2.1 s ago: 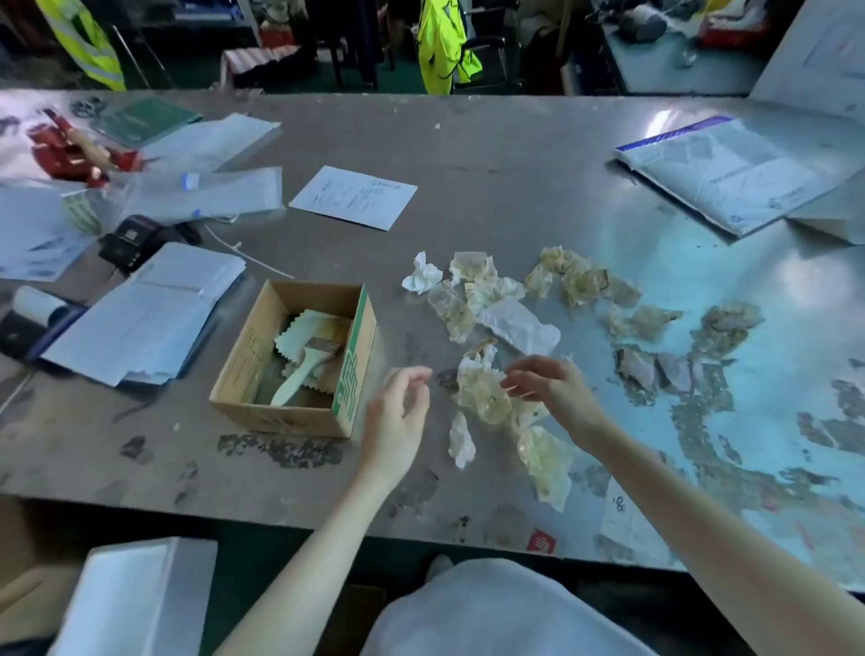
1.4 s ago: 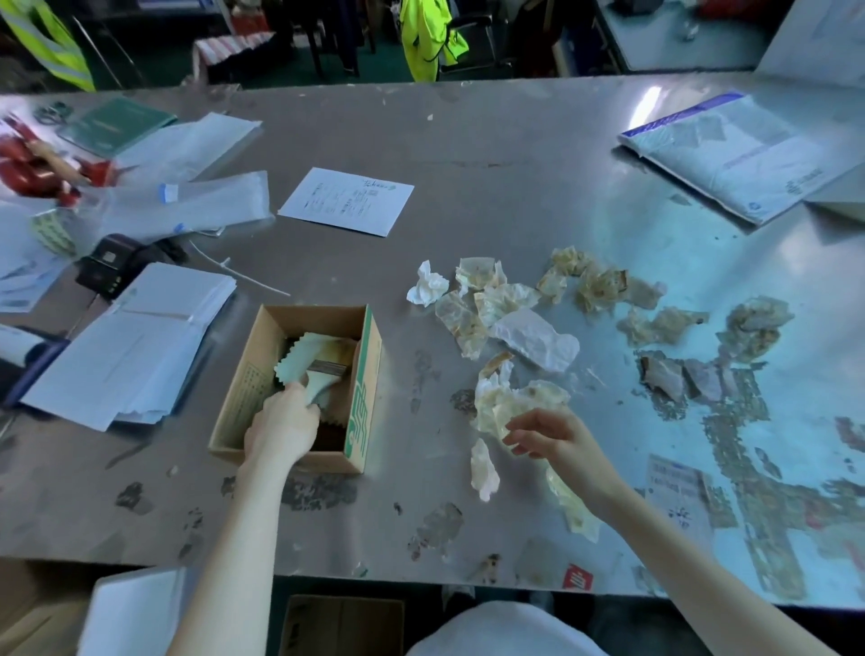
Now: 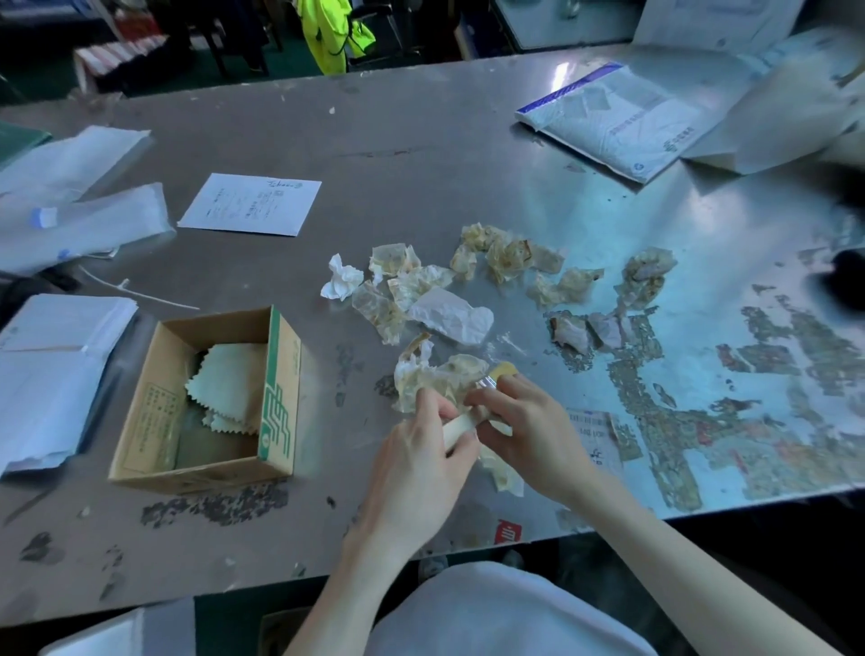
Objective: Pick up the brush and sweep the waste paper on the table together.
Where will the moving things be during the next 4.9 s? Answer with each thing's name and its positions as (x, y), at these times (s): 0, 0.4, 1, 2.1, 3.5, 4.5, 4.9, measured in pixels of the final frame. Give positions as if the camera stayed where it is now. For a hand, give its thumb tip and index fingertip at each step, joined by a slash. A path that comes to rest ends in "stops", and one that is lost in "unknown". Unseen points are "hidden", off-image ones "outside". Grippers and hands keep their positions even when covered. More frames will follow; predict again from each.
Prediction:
wooden-handled paint brush: (478, 406) (529, 409) (518, 436) (470, 417) (470, 367) (497, 376) (484, 400)
bunch of yellowish crumpled paper: (457, 385) (457, 385) (456, 429) (424, 449) (427, 450) (458, 459) (462, 467)
left hand: (473, 425)/(456, 419) (448, 422)/(442, 415) (458, 482)/(424, 425) (467, 494)/(425, 428) (447, 462)/(415, 410) (446, 466)/(417, 415) (462, 473)/(415, 418)
right hand: (481, 425)/(472, 406) (526, 410)/(527, 411) (510, 434)/(521, 441) (472, 433)/(459, 423) (480, 375)/(466, 365) (505, 369)/(496, 377) (495, 406)/(482, 398)

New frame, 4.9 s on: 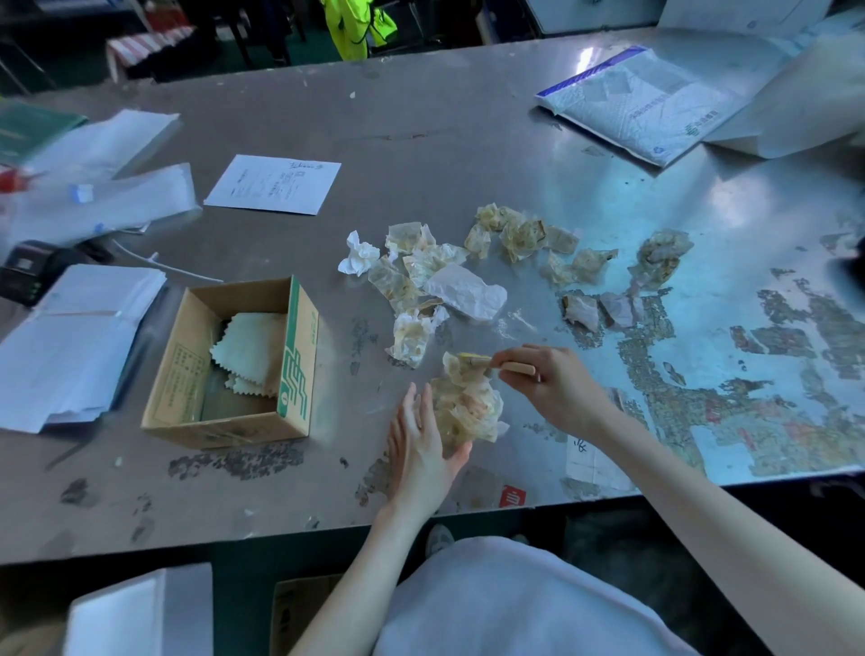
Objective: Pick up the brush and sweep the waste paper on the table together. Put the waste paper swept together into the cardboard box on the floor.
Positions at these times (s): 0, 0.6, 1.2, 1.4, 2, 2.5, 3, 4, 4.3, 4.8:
wooden-handled paint brush: (492, 364) (498, 387) (505, 362) (501, 362) (456, 426) (316, 616) outside (320, 611) (316, 611) outside
bunch of yellowish crumpled paper: (466, 403) (466, 404) (453, 386) (450, 393) (419, 478) outside outside (330, 638) (326, 622) (326, 622)
left hand: (470, 439)/(426, 386) (467, 432)/(442, 386) (459, 413)/(429, 363) (457, 423)/(423, 374) (438, 495)/(386, 458) outside outside (333, 646)/(318, 644) outside outside
right hand: (503, 372)/(490, 365) (505, 381)/(499, 395) (515, 350)/(506, 355) (511, 349)/(500, 356) (459, 410)/(452, 424) (307, 599)/(311, 619) outside (317, 601)/(317, 609) (315, 601)/(315, 610) (270, 644)/outside

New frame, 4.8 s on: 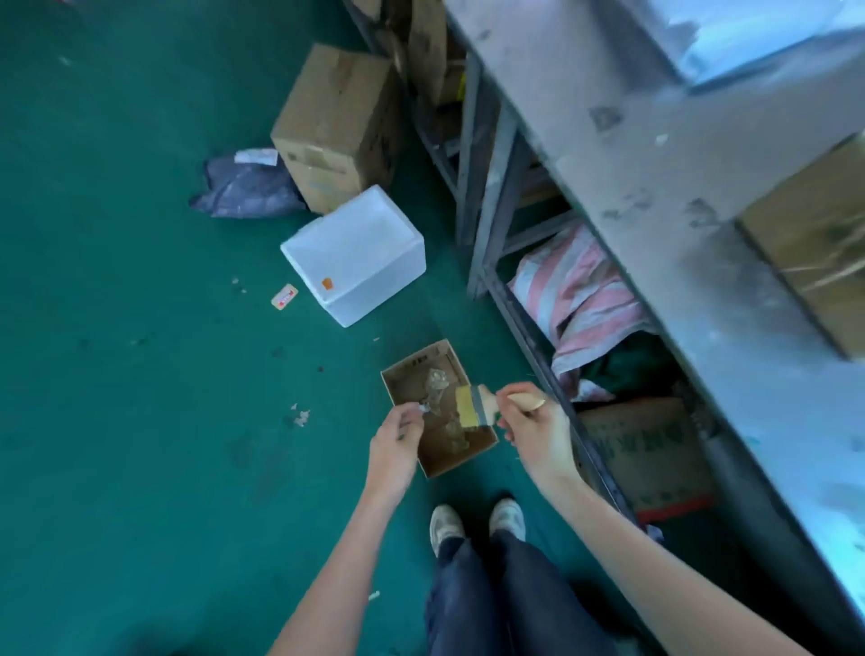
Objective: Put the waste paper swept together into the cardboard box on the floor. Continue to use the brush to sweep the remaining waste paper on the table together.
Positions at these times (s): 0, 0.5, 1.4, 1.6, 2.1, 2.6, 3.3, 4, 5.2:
wooden-handled paint brush: (492, 403) (631, 471) outside hidden outside outside outside outside outside
left hand: (419, 419)/(429, 411) (465, 435)/(483, 423) outside outside outside outside outside outside outside
right hand: (505, 406)/(496, 406) (648, 470)/(639, 480) outside unknown

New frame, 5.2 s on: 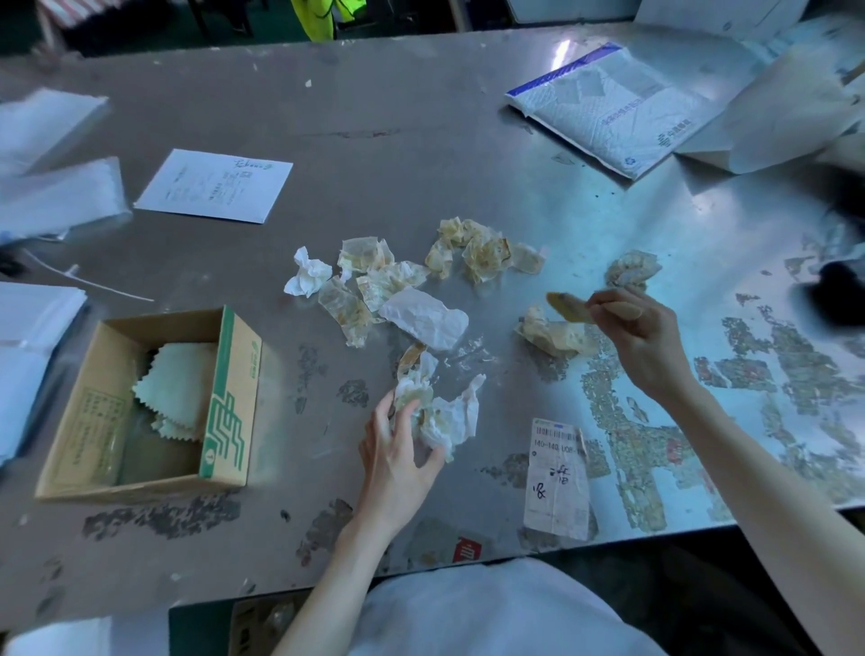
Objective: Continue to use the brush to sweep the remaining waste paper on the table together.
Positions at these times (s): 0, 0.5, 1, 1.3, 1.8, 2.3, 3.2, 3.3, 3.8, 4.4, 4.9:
wooden-handled paint brush: (591, 310) (561, 349) (606, 350) (583, 386) (551, 393) (551, 445) (552, 439) (542, 439) (508, 414) (466, 408) (300, 586)
white and brown crumpled paper: (415, 381) (417, 378) (416, 380) (417, 381) (430, 387) (444, 401) (452, 423) (453, 424) (451, 422) (411, 449) (267, 647)
tan crumpled paper: (556, 334) (544, 365) (540, 394) (529, 402) (491, 453) (485, 459) (474, 464) (475, 463) (457, 453) (424, 464) (306, 627)
left hand: (442, 443)/(422, 401) (445, 442)/(427, 400) (443, 439)/(422, 397) (440, 435)/(419, 395) (456, 449)/(428, 400) (479, 474)/(450, 387) (465, 471)/(453, 427) (464, 470)/(454, 427) (462, 463)/(450, 424) (435, 475)/(413, 435) (309, 651)/(263, 622)
right hand: (592, 308)/(586, 312) (562, 350)/(558, 351) (609, 346)/(599, 351) (584, 383)/(577, 390) (551, 386)/(546, 405) (559, 417)/(585, 458) (560, 410)/(585, 449) (550, 412)/(569, 446) (514, 395)/(515, 414) (471, 379)/(473, 401) (294, 549)/(301, 577)

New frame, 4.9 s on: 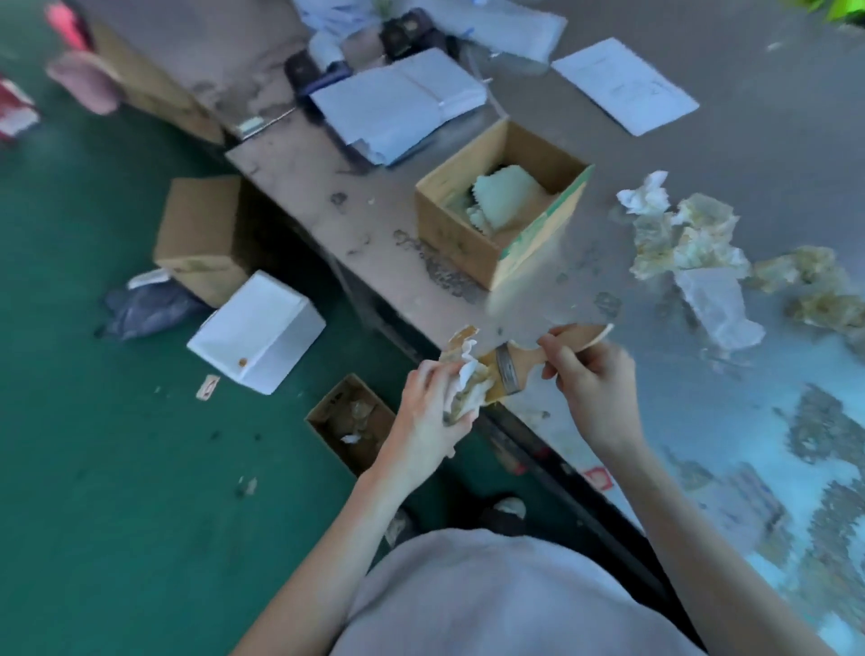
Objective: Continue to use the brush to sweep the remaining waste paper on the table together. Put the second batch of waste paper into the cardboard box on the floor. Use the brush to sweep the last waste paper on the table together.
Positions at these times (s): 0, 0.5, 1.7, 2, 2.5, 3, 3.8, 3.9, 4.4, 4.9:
wooden-handled paint brush: (532, 360) (331, 375) (355, 401) (355, 398) (345, 382) (319, 388) (702, 374) (756, 387) outside outside
white and brown crumpled paper: (465, 377) (293, 408) (345, 412) (351, 424) (351, 424) (351, 424) hidden hidden hidden hidden
tan crumpled paper: (469, 399) (296, 424) hidden hidden hidden hidden hidden hidden hidden hidden
left hand: (475, 408)/(468, 365) (316, 433)/(300, 399) (350, 424)/(341, 411) (346, 420)/(342, 414) (309, 416)/(315, 413) (266, 403)/(277, 398) (549, 332)/(551, 324) (579, 329)/(579, 321) (699, 360)/(704, 353) (725, 368)/(732, 360)
right hand: (549, 336)/(541, 355) (338, 349)/(337, 372) (359, 396)/(355, 399) (359, 393)/(355, 395) (353, 379)/(345, 379) (332, 383)/(321, 387) (720, 380)/(713, 380) (775, 392)/(767, 392) outside outside

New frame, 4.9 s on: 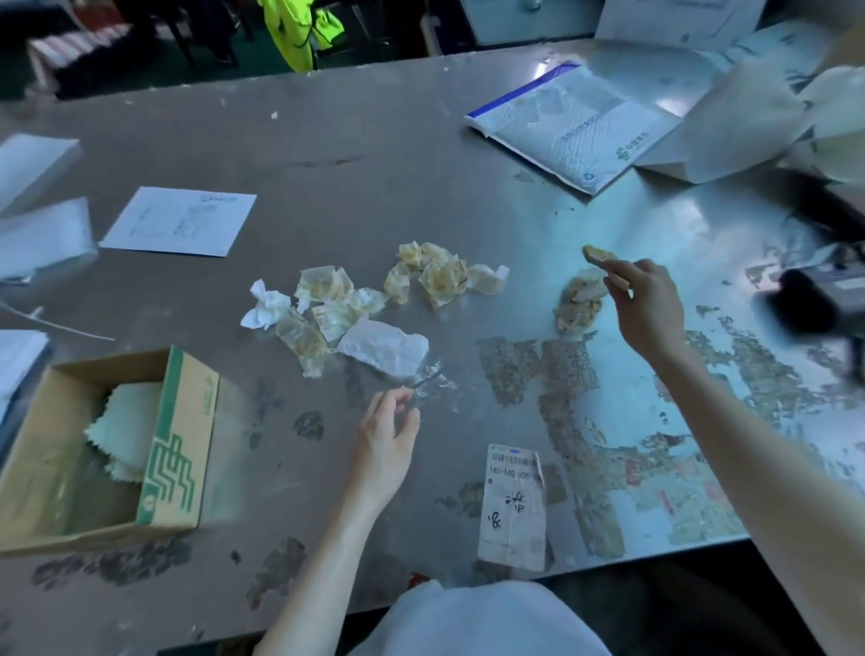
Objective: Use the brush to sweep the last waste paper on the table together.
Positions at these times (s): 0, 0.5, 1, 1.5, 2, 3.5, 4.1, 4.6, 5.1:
wooden-handled paint brush: (608, 268) (565, 347) (563, 403) (502, 450) (524, 470) (448, 365) (414, 332) (370, 370) (334, 389)
brownish crumpled paper wad: (581, 303) (545, 383) (523, 414) (458, 453) (467, 461) (388, 480) (391, 479) (364, 468) (355, 464)
flat wrinkled white paper: (383, 348) (383, 348) (383, 348) (383, 348) (383, 348) (383, 348) (381, 345) (329, 404) (337, 422)
left hand: (411, 409)/(412, 395) (417, 416)/(415, 395) (465, 456)/(450, 409) (456, 487)/(434, 430) (440, 497)/(428, 454) (367, 479)/(372, 478) (398, 485)/(384, 453) (370, 494)/(341, 447) (356, 474)/(310, 434)
right hand: (611, 279)/(601, 265) (567, 344)/(563, 347) (558, 395)/(562, 402) (514, 446)/(507, 461) (522, 464)/(527, 477) (463, 359)/(454, 362) (424, 340)/(411, 329) (385, 365)/(376, 364) (350, 388)/(340, 388)

